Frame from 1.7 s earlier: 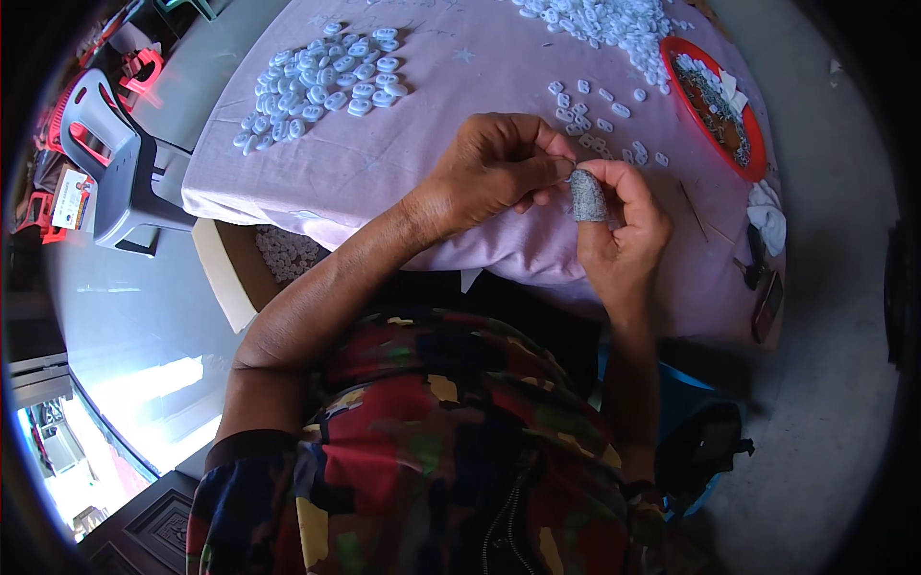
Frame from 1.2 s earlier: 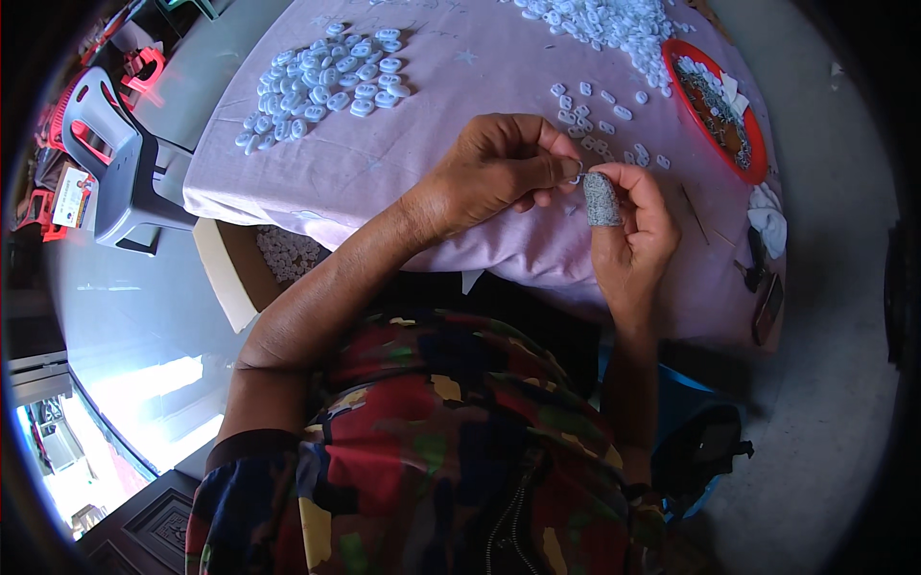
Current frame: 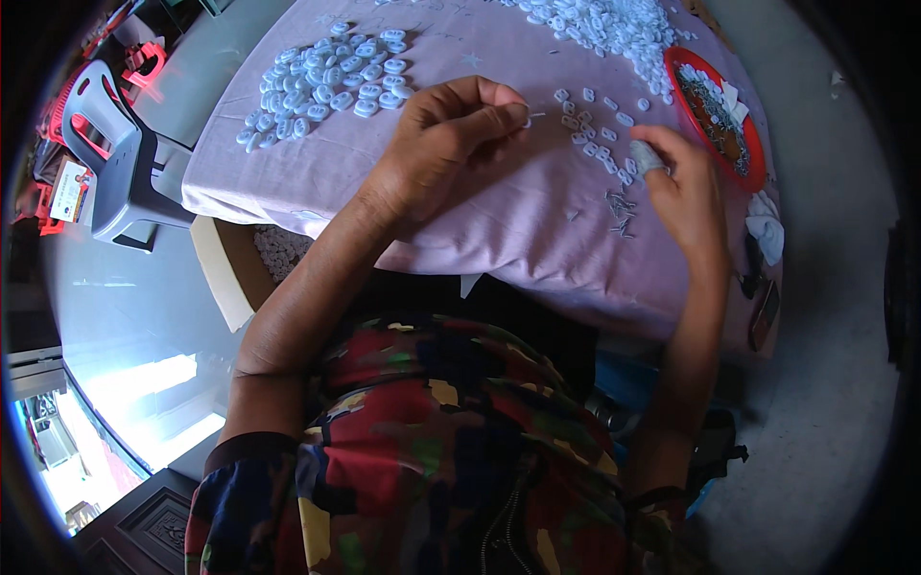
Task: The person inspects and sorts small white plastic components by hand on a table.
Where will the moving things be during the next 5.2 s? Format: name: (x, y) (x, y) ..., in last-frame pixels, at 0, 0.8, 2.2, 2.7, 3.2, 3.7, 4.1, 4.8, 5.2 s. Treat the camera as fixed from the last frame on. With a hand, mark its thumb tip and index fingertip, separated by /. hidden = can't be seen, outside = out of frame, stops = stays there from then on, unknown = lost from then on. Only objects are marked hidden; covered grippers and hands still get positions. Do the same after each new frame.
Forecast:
small white plastic piece with metal pin: (527, 119) (529, 129) (554, 169) (554, 168) (557, 171) hidden hidden hidden hidden
white oval plastic shell: (623, 119) (622, 122) (575, 167) stops
left hand: (518, 115)/(522, 118) (518, 120)/(522, 124) (548, 161)/(549, 162) (549, 163)/(549, 161) stops
right hand: (653, 157)/(640, 132) (637, 132)/(626, 113) (587, 181)/(579, 151) (585, 182)/(579, 152) (576, 184)/(572, 160) (573, 184)/(570, 160) (575, 187)/(573, 159) (584, 192)/(570, 154) (577, 186)/(573, 159)

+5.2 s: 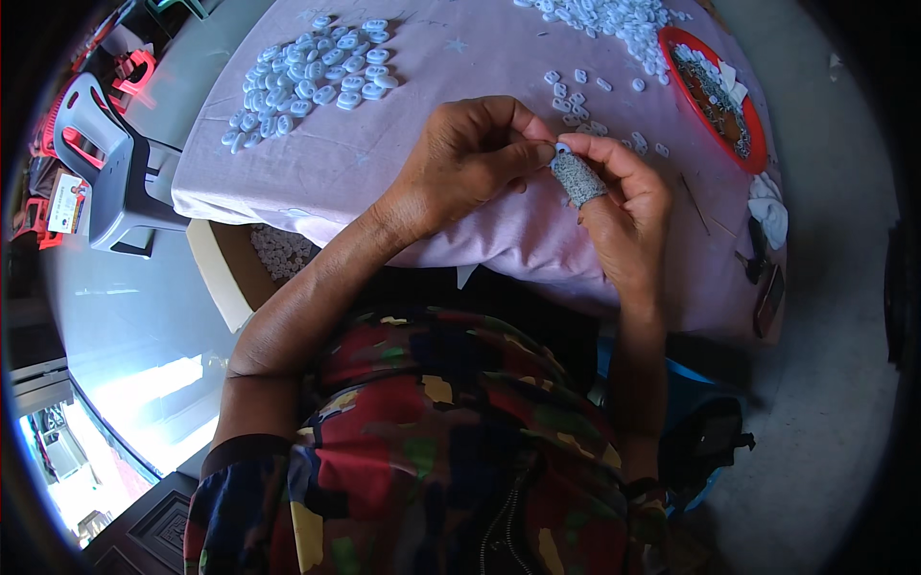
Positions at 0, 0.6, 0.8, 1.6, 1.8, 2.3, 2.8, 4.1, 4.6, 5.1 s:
white oval plastic shell: (561, 151) (561, 151) (562, 151) (579, 158) (578, 159) (574, 157) (569, 141) (567, 164) stops
left hand: (547, 152)/(547, 150) (547, 150)/(548, 150) (550, 151)/(551, 151) (555, 150)/(567, 147) (555, 149)/(567, 145) (555, 152)/(560, 153) (553, 134)/(558, 141) (566, 139)/(564, 154) (562, 149)/(563, 157) (563, 154)/(564, 158)
right hand: (572, 170)/(566, 142) (577, 176)/(564, 138) (576, 175)/(565, 138) (597, 185)/(586, 140) (597, 182)/(586, 138) (596, 178)/(582, 137) (581, 166)/(574, 126) (563, 174)/(575, 136) stops

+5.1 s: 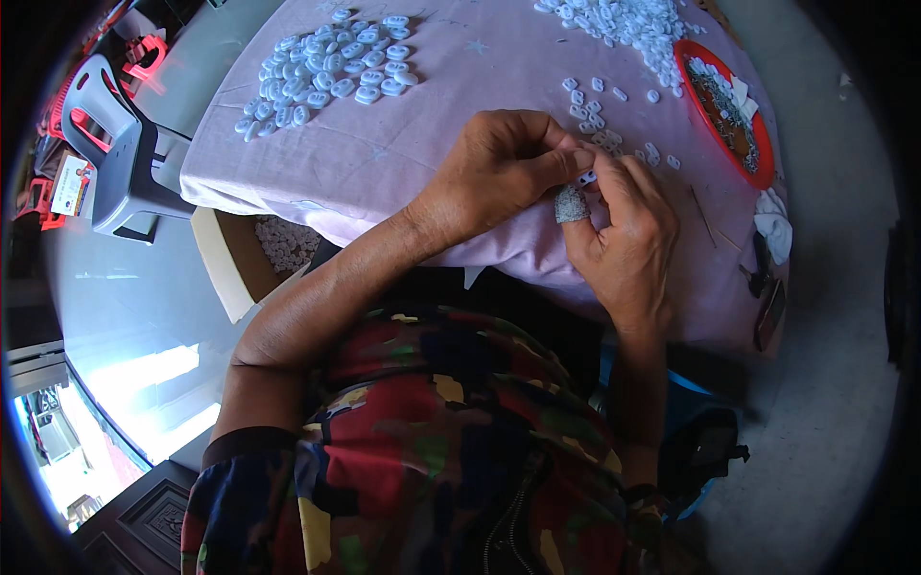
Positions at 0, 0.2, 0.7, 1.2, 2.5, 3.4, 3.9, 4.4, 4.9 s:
right hand: (583, 186)/(589, 147) (581, 186)/(589, 147) (575, 187)/(586, 152) (578, 187)/(587, 151) (575, 186)/(587, 134) (592, 188)/(589, 139) (601, 193)/(597, 150) stops

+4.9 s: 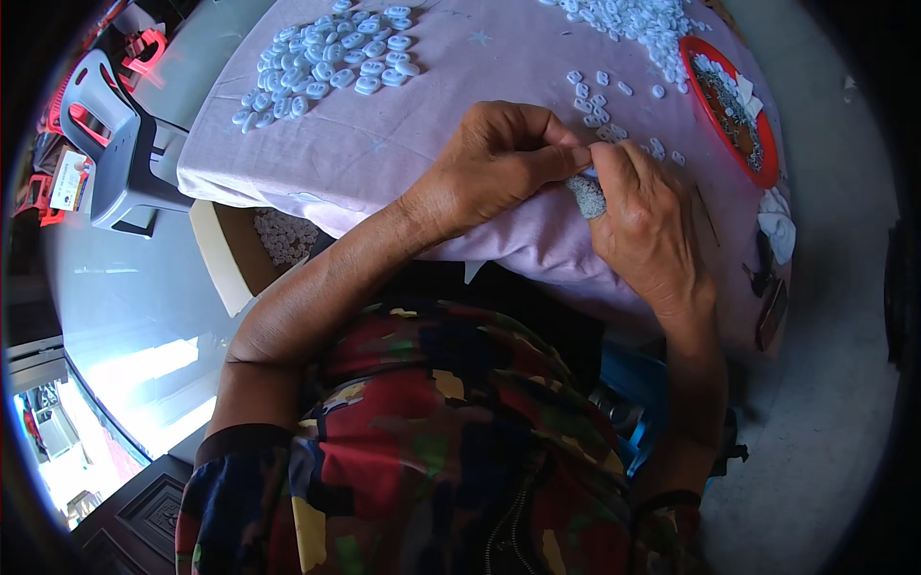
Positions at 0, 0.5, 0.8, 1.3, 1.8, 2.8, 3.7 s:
left hand: (581, 157)/(578, 163) (582, 154)/(581, 161) (580, 144)/(590, 153) (391, 38)/(395, 29) (587, 191)/(592, 176) (600, 145)/(599, 133) (597, 126)/(597, 125)
right hand: (611, 188)/(599, 150) (607, 182)/(597, 147) (595, 182)/(600, 135) (656, 195)/(651, 166) (640, 192)/(629, 163) (643, 176)/(647, 159) (630, 180)/(638, 163)

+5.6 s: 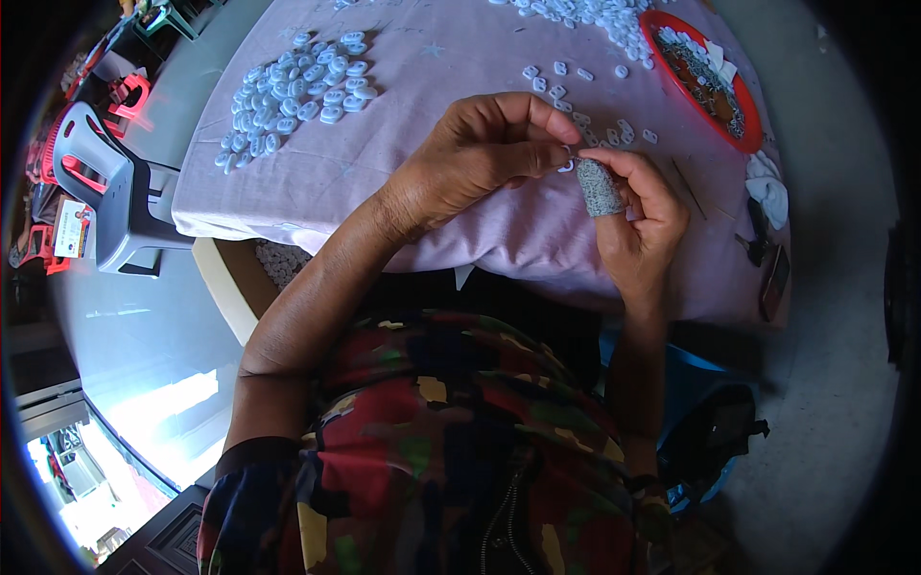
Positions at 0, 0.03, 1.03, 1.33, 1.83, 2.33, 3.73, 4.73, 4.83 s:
right hand: (604, 182)/(591, 153) (602, 182)/(590, 154) (604, 188)/(589, 161) (606, 189)/(590, 162) (582, 186)/(582, 171) (592, 191)/(585, 166) (584, 184)/(580, 162) (592, 188)/(589, 165) (592, 187)/(589, 167)

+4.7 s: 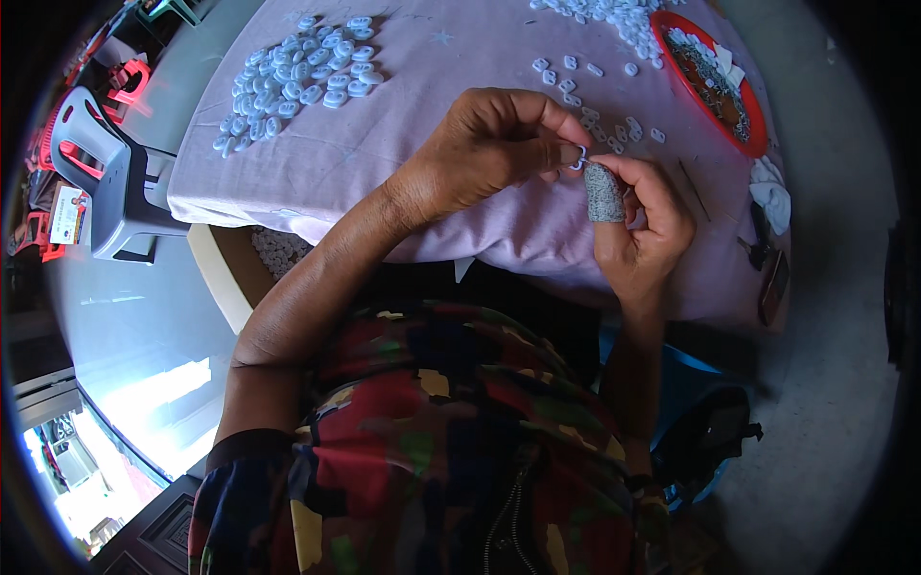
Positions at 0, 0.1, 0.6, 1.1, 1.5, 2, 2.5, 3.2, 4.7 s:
small white plastic piece with holes: (578, 160) (576, 160) (572, 165) (572, 158) (570, 163) (561, 160) (485, 81) (492, 87) (528, 122)
small metal pin: (584, 158) (581, 158) (578, 161) (579, 154) (575, 160) (539, 118) (497, 76) (503, 80) (531, 111)
white oval plastic shell: (630, 69) (630, 69) (630, 69) (630, 69) (630, 69) (630, 69) (630, 69) hidden (535, 107)
left hand: (569, 152)/(586, 145) (568, 152)/(586, 145) (568, 155)/(582, 149) (568, 146)/(579, 141) (558, 157)/(576, 148) (555, 157)/(570, 147) (473, 74)/(487, 71) (478, 80)/(488, 77) (515, 109)/(530, 110)
right hand: (601, 184)/(600, 161) (601, 183)/(599, 162) (600, 178)/(595, 157) (603, 179)/(596, 149) (597, 178)/(591, 157) (591, 177)/(582, 155) (604, 132)/(583, 102) (625, 42)/(611, 22) (563, 119)/(552, 104)

